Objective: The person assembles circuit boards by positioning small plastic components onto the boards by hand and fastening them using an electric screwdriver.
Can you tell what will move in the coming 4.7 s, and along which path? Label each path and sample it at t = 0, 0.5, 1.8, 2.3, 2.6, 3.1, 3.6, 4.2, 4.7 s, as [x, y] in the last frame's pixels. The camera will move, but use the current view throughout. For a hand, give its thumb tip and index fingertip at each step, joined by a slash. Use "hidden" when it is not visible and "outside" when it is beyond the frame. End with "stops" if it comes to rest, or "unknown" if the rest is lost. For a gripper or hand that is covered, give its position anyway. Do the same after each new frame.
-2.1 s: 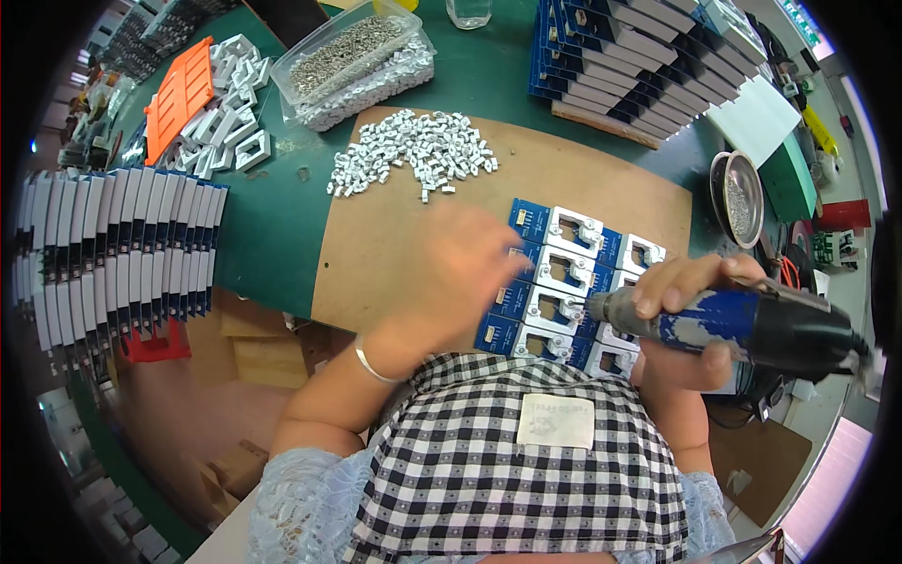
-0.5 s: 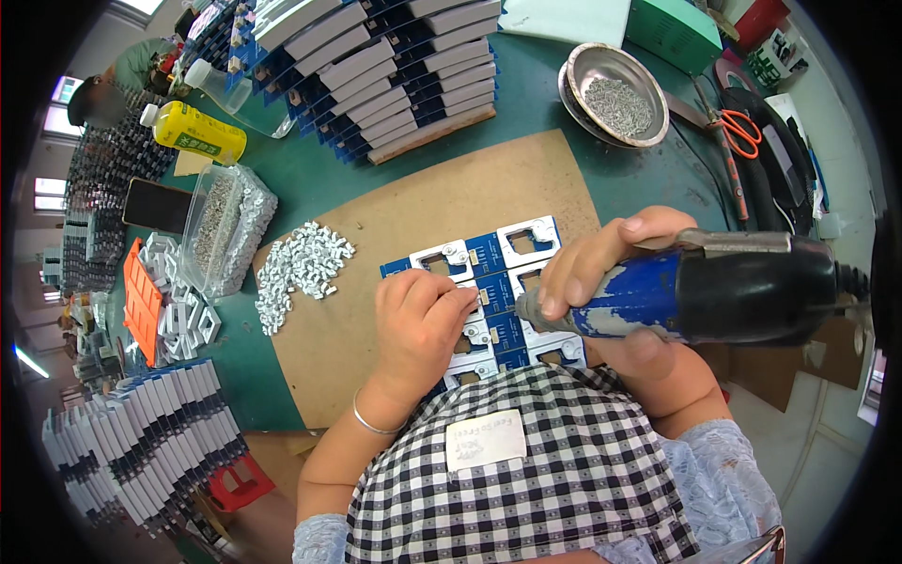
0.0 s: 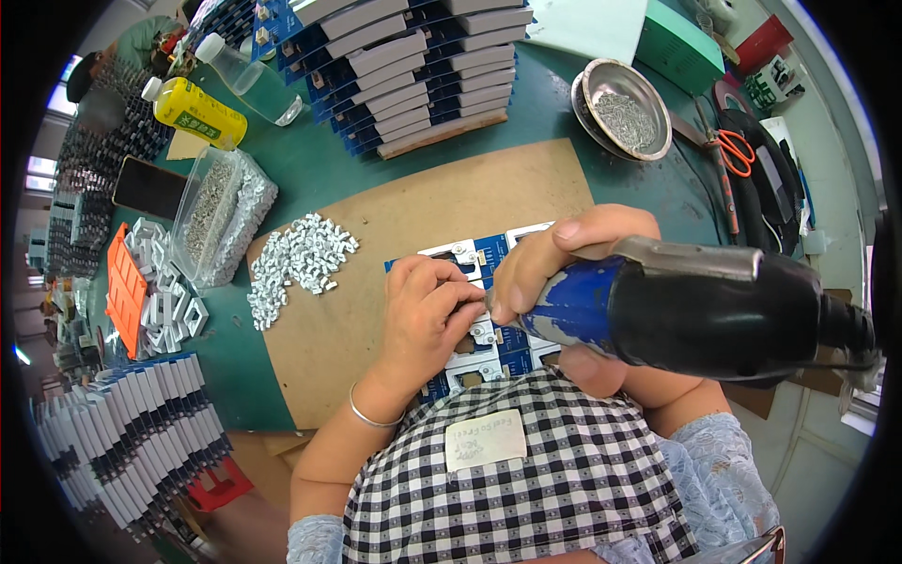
blue and black electric screwdriver: [655, 307] [609, 287] [723, 227] [727, 227] [720, 223] [714, 221] [710, 227] [680, 231] [634, 224]
small white plastic component: hidden hidden [470, 255] [505, 252] [510, 251] [510, 251] [512, 248] hidden hidden
left hand: [473, 305]/[473, 293] [481, 304]/[478, 291] [457, 269]/[459, 256] [492, 260]/[496, 253] [501, 258]/[502, 251] [502, 258]/[505, 248] [506, 259]/[507, 249] [506, 257]/[506, 248] [502, 262]/[499, 253]
right hand: [542, 387]/[569, 231] [484, 364]/[496, 233] [740, 250]/[709, 155] [725, 245]/[709, 168] [713, 240]/[695, 163] [695, 243]/[679, 157] [642, 261]/[659, 145] [562, 274]/[590, 153] [507, 278]/[524, 191]

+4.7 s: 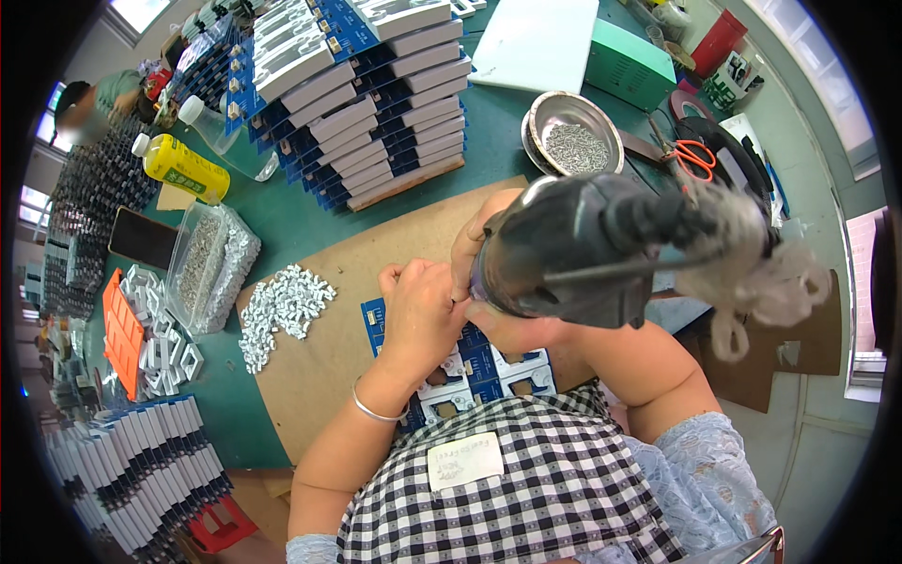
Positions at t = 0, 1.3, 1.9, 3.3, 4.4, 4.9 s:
blue and black electric screwdriver: [571, 254] [610, 253] [627, 225] [579, 212] [595, 198] [598, 222]
small white plastic component: hidden [318, 297] [367, 289] hidden hidden hidden
left hand: [470, 299]/[466, 291] [326, 302]/[320, 294] [362, 296]/[360, 278] [448, 290]/[442, 282] [383, 279]/[382, 269] [351, 282]/[348, 276]
right hand: [461, 315]/[460, 239] [634, 271]/[602, 159] [633, 242]/[599, 157] [478, 285]/[473, 163] [586, 207]/[562, 127] [595, 237]/[577, 160]

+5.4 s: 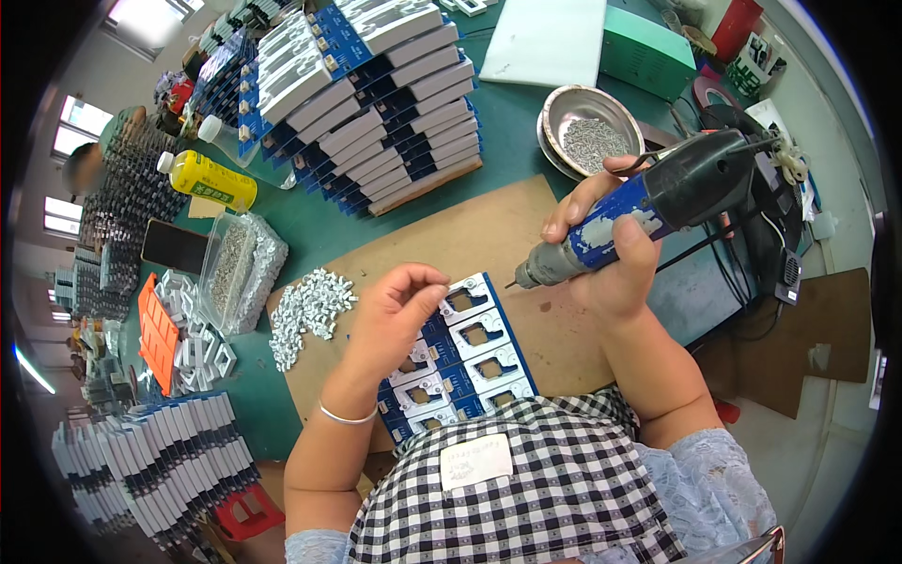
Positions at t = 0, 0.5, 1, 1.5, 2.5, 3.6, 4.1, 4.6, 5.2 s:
blue and black electric screwdriver: [637, 207] [641, 201] [637, 203] [633, 205] [541, 200] [607, 240] [654, 240] [644, 245] [624, 273]
small white plastic component: [448, 288] [477, 280] [478, 282] [482, 280] hidden [477, 285] stops
left hand: [436, 287]/[441, 280] [465, 298]/[474, 286] [470, 299]/[473, 291] [474, 299]/[481, 290] [477, 298]/[476, 279] [362, 295]/[362, 289] [472, 324]/[480, 313] stops
right hand: [620, 224]/[611, 153] [628, 208]/[615, 152] [619, 213]/[607, 156] [613, 217]/[602, 159] [452, 291]/[455, 196] [585, 268]/[580, 175] [628, 261]/[623, 180] [607, 274]/[609, 181] [564, 327]/[561, 205]

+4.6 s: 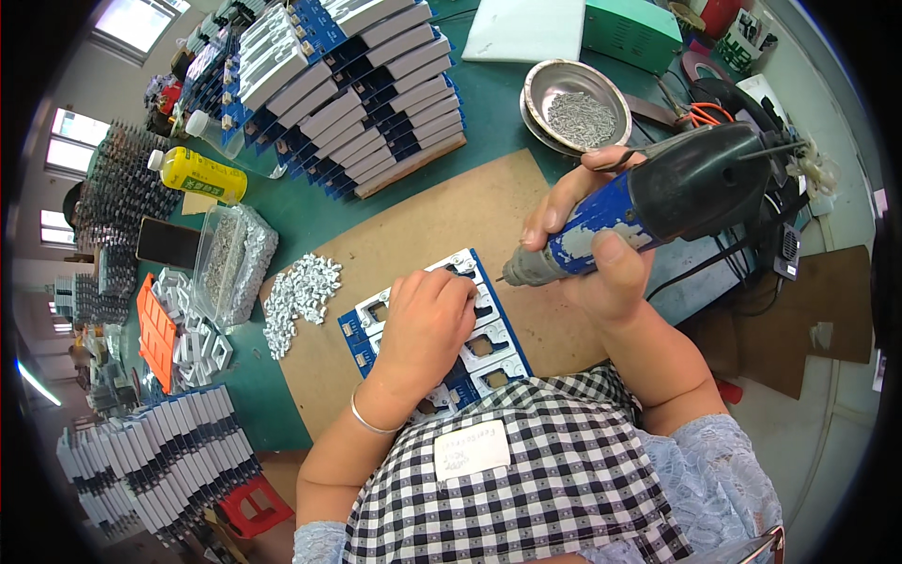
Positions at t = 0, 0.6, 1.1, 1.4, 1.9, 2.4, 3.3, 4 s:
blue and black electric screwdriver: [630, 209] [609, 236] [607, 238] [612, 237] [590, 237] [558, 245] [582, 262] [591, 255]
small white plastic component: [475, 290] [477, 291] [475, 288] [477, 290] [467, 295] [464, 301] [459, 312] [459, 312]
left hand: [465, 306]/[470, 293] [469, 302]/[471, 293] [471, 302]/[473, 293] [472, 302]/[472, 292] [470, 300]/[464, 294] [469, 298]/[461, 295] [345, 286]/[341, 284] [375, 253]/[377, 249]
right hand: [592, 239]/[591, 146] [547, 294]/[540, 170] [535, 295]/[531, 171] [524, 293]/[532, 170] [501, 310]/[498, 185] [451, 319]/[439, 233] [558, 306]/[532, 165] [563, 298]/[546, 175]

